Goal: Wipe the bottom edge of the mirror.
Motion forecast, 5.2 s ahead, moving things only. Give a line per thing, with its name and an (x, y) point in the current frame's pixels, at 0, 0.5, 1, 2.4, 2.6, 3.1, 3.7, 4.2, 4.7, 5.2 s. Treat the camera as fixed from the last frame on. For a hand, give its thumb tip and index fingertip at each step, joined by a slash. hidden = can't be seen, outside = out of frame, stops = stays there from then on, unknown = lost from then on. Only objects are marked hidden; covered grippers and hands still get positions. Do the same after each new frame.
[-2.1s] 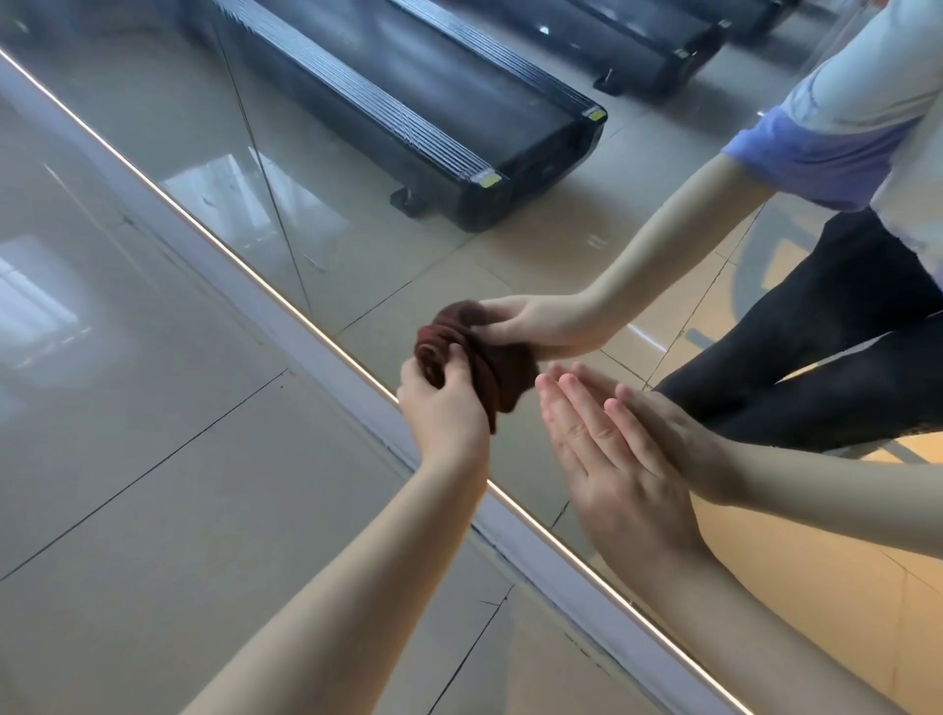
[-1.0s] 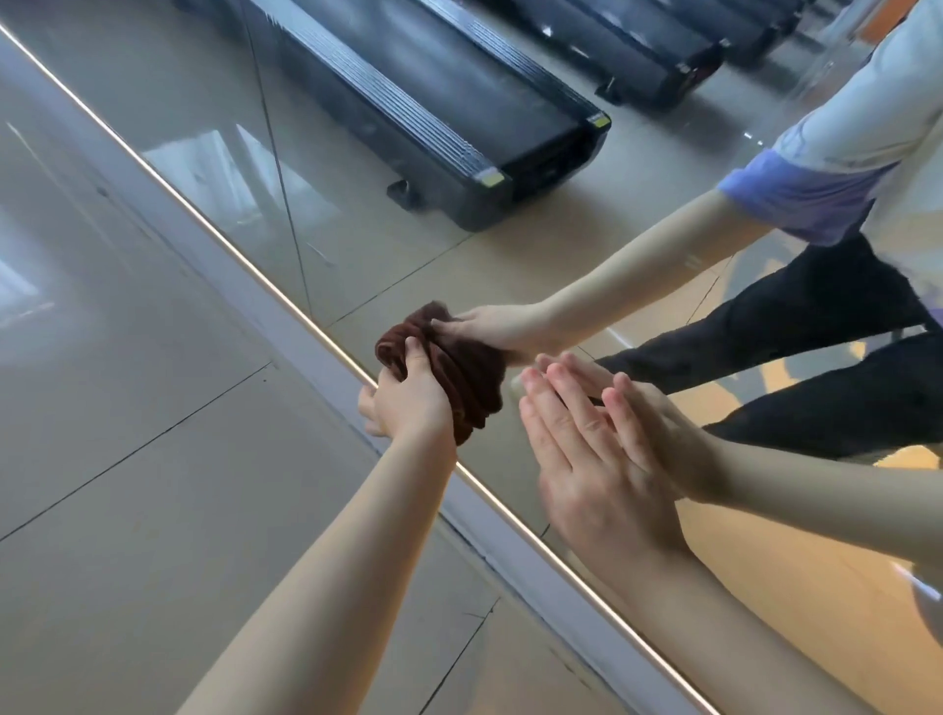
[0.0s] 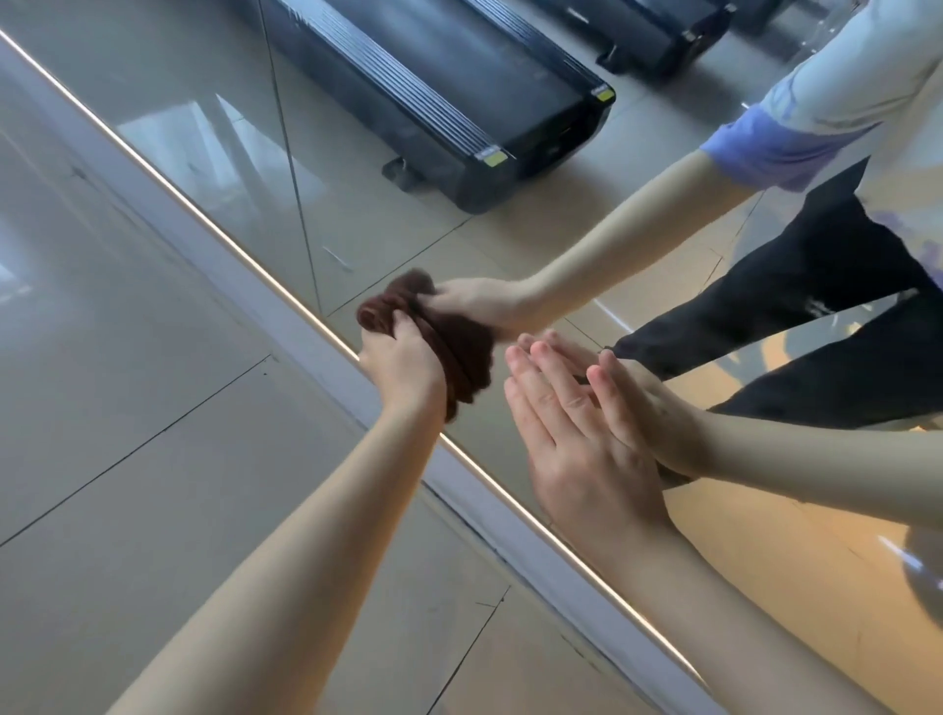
dark brown cloth: (413, 336) (375, 308) (367, 306) (358, 297) (337, 291) (337, 265) (308, 248) (273, 224) (254, 191) (250, 197)
left hand: (389, 310)/(399, 307) (354, 282)/(365, 293) (347, 271)/(355, 285) (340, 269)/(346, 272) (313, 264)/(323, 281) (319, 241)/(327, 251) (281, 226)/(288, 232) (256, 206)/(263, 209) (244, 163)/(252, 170) (220, 161)/(235, 179)
right hand: (545, 405)/(525, 345) (533, 403)/(514, 340) (465, 333)/(446, 277) (435, 333)/(420, 280) (430, 325)/(414, 278) (426, 330)/(415, 281) (388, 300)/(374, 242) (323, 235)/(306, 199) (274, 187)/(263, 149) (285, 195)/(264, 137)

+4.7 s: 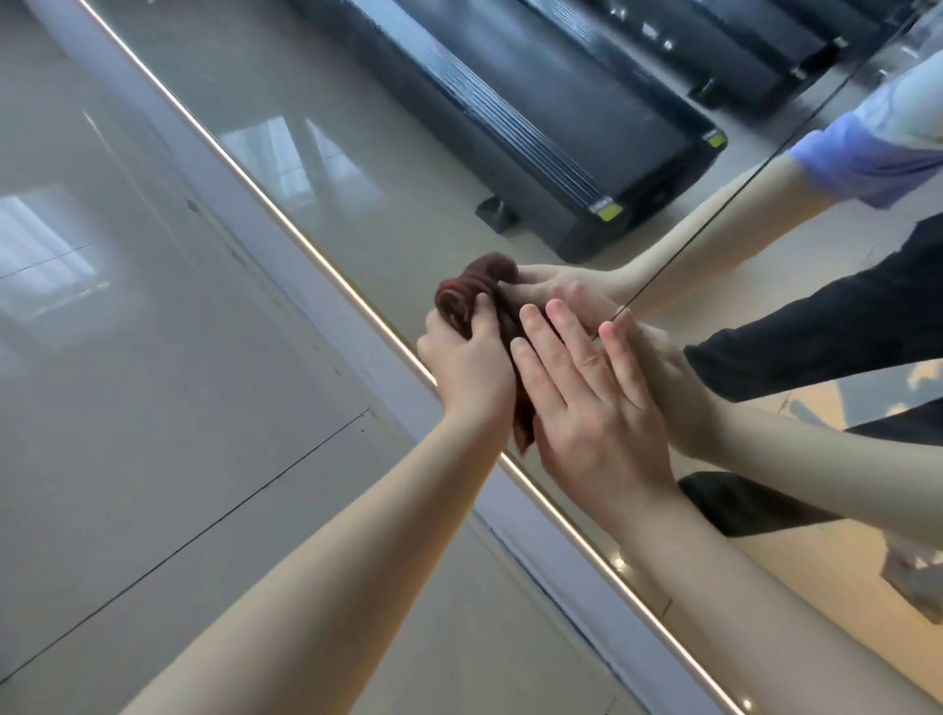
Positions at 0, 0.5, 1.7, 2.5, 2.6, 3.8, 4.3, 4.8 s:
dark brown cloth: (480, 327) (455, 319) (407, 300) (390, 281) (408, 296) (361, 251) (334, 202) (362, 236)
left hand: (476, 298)/(480, 303) (435, 283)/(436, 293) (389, 279)/(396, 280) (375, 257)/(380, 258) (393, 265)/(398, 262) (341, 213)/(347, 216) (312, 172)/(318, 184) (348, 200)/(354, 205)
right hand: (554, 363)/(536, 311) (553, 363)/(541, 299) (497, 307)/(484, 260) (456, 291)/(447, 250) (453, 291)/(446, 250) (429, 275)/(425, 226) (416, 249)/(411, 198) (413, 237)/(404, 179)

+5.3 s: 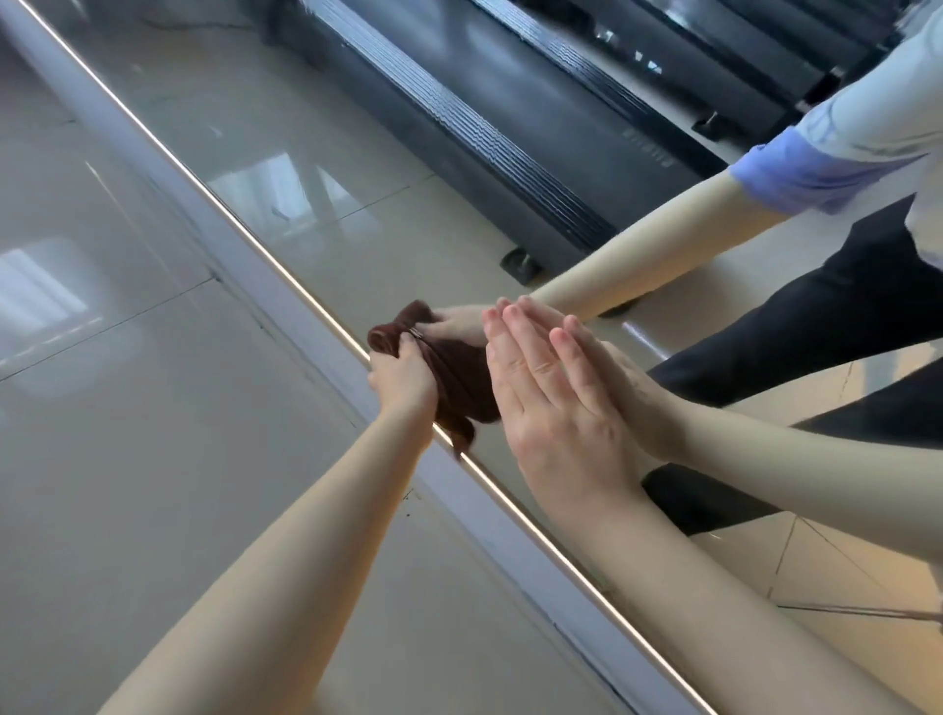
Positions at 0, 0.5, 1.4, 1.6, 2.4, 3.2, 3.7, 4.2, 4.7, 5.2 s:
dark brown cloth: (423, 367) (411, 333) (434, 363) (398, 328) (361, 282) (337, 274) (305, 257) (293, 246) (310, 265) (293, 246)
left hand: (404, 334)/(401, 334) (401, 314)/(402, 309) (420, 338)/(421, 332) (385, 306)/(385, 308) (347, 253)/(349, 261) (314, 245)/(316, 250) (282, 229)/(284, 243) (271, 217)/(276, 231) (288, 232)/(297, 240) (275, 209)/(284, 221)
right hand: (532, 375)/(504, 308) (515, 373)/(499, 308) (480, 357)/(468, 286) (486, 346)/(469, 290) (443, 288)/(424, 231) (396, 265)/(388, 205) (359, 242)/(358, 191) (328, 215)/(331, 177) (323, 217)/(319, 175) (310, 209)/(306, 169)

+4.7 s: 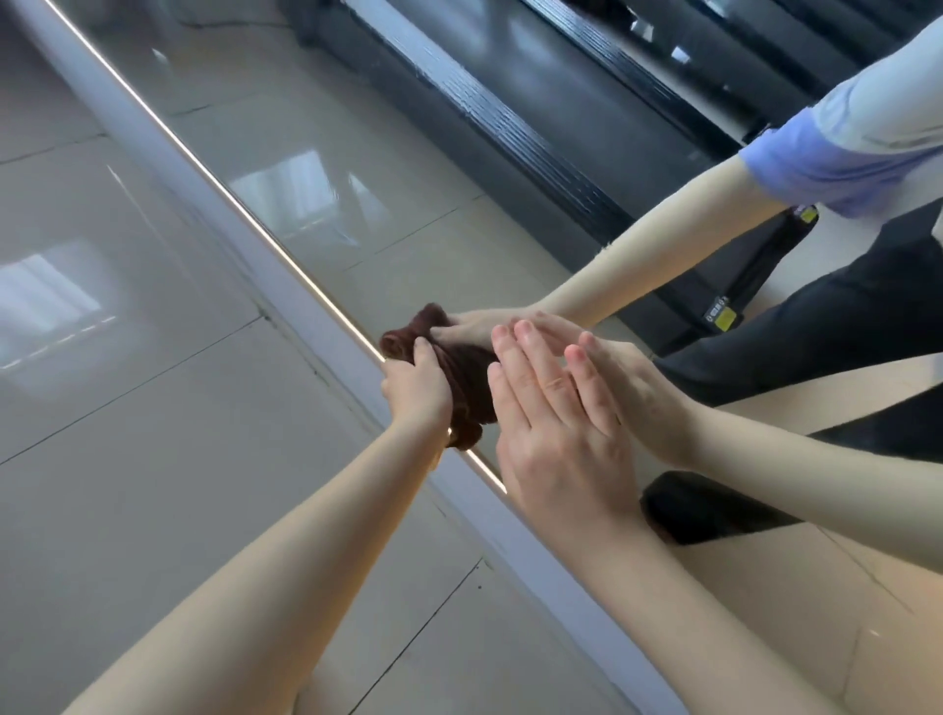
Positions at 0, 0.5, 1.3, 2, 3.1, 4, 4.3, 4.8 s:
dark brown cloth: (433, 372) (419, 354) (372, 264) (357, 253) (339, 231) (384, 234) (349, 233) (359, 257)
left hand: (414, 339)/(414, 338) (404, 316)/(402, 319) (351, 231)/(360, 234) (344, 221)/(354, 206) (317, 192)/(325, 206) (365, 195)/(364, 200) (329, 198)/(328, 220) (339, 216)/(342, 232)
right hand: (527, 390)/(512, 328) (499, 367)/(487, 312) (446, 309)/(440, 266) (425, 283)/(420, 245) (448, 246)/(431, 167) (442, 198)/(418, 114) (451, 198)/(423, 126) (383, 180)/(374, 121)

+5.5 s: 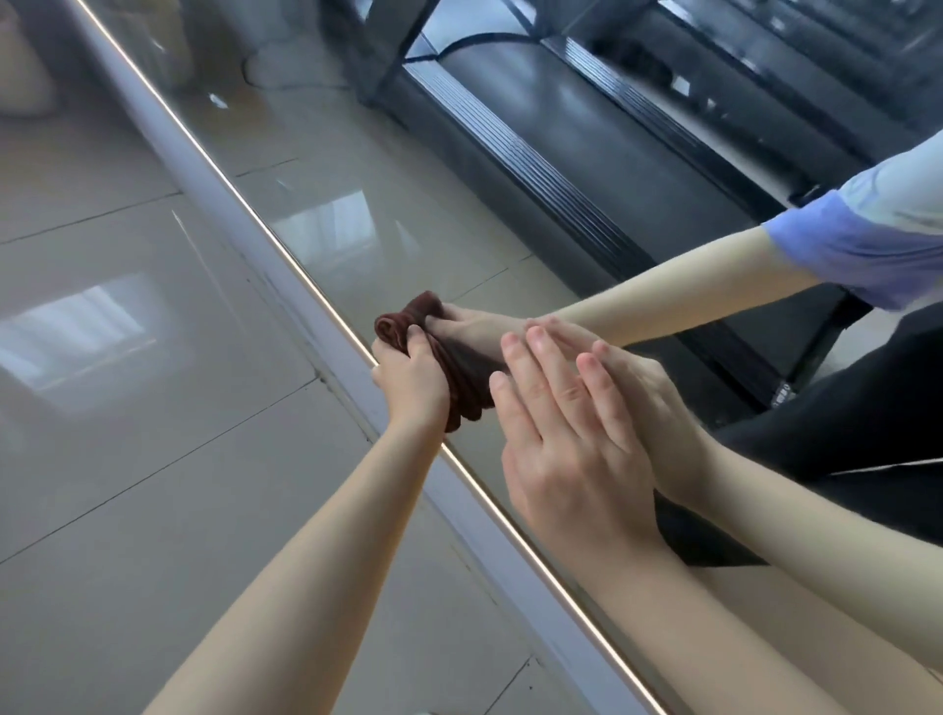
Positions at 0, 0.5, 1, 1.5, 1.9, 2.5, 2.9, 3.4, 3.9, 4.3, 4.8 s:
dark brown cloth: (421, 351) (422, 351) (423, 336) (378, 295) (362, 273) (337, 253) (316, 235) (306, 221) (282, 193) (270, 181) (229, 121)
left hand: (408, 326)/(401, 326) (411, 324)/(406, 319) (407, 299)/(406, 307) (359, 258)/(358, 271) (349, 240)/(346, 252) (320, 219)/(323, 230) (296, 199)/(300, 217) (280, 183)/(285, 196) (257, 157)/(258, 169) (243, 144)/(247, 163) (200, 84)/(213, 104)
right hand: (528, 390)/(512, 349) (508, 391)/(494, 347) (489, 361)/(475, 320) (435, 280)/(423, 245) (423, 275)/(418, 229) (374, 226)/(371, 190) (344, 202)/(343, 171) (317, 187)/(323, 167) (289, 160)/(291, 148) (277, 153)/(283, 141) (253, 116)/(253, 99)

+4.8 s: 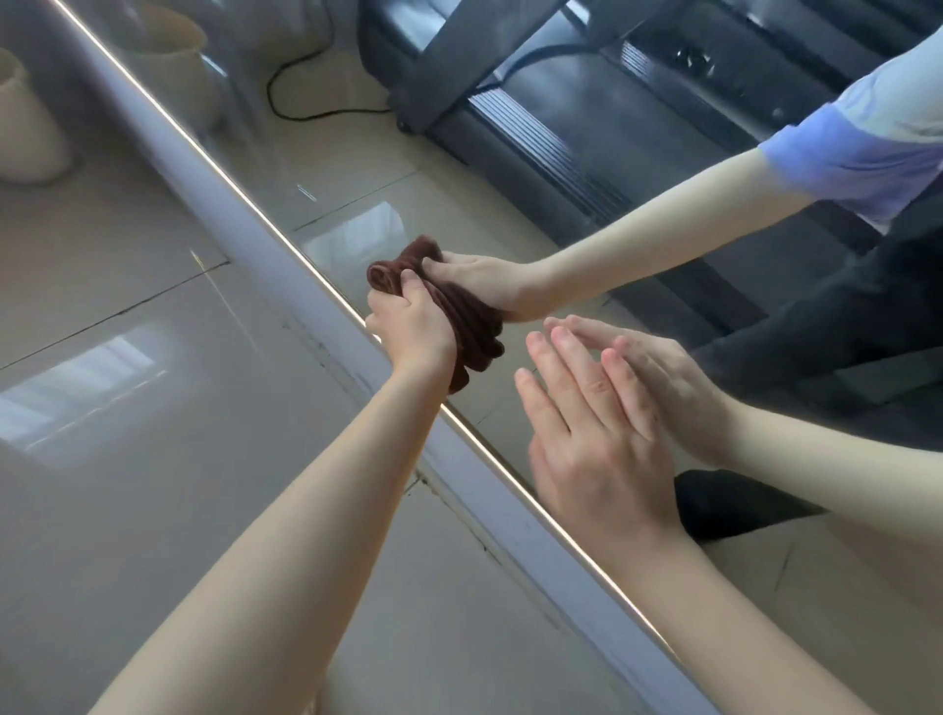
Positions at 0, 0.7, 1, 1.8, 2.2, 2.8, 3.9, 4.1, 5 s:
dark brown cloth: (423, 304) (444, 334) (457, 335) (439, 309) (425, 344) (411, 321) (429, 320) (461, 331) (415, 290)
left hand: (397, 269)/(394, 276) (419, 294)/(408, 304) (430, 296)/(425, 300) (445, 317)/(440, 289) (412, 306)/(420, 290) (363, 315)/(382, 318) (418, 294)/(381, 276) (454, 313)/(413, 288) (407, 268)/(369, 254)
right hand: (563, 388)/(540, 346) (538, 370)/(519, 333) (534, 370)/(517, 331) (535, 376)/(515, 332) (535, 368)/(516, 334) (535, 375)/(513, 339) (543, 381)/(527, 327) (554, 373)/(540, 316) (549, 368)/(533, 309)

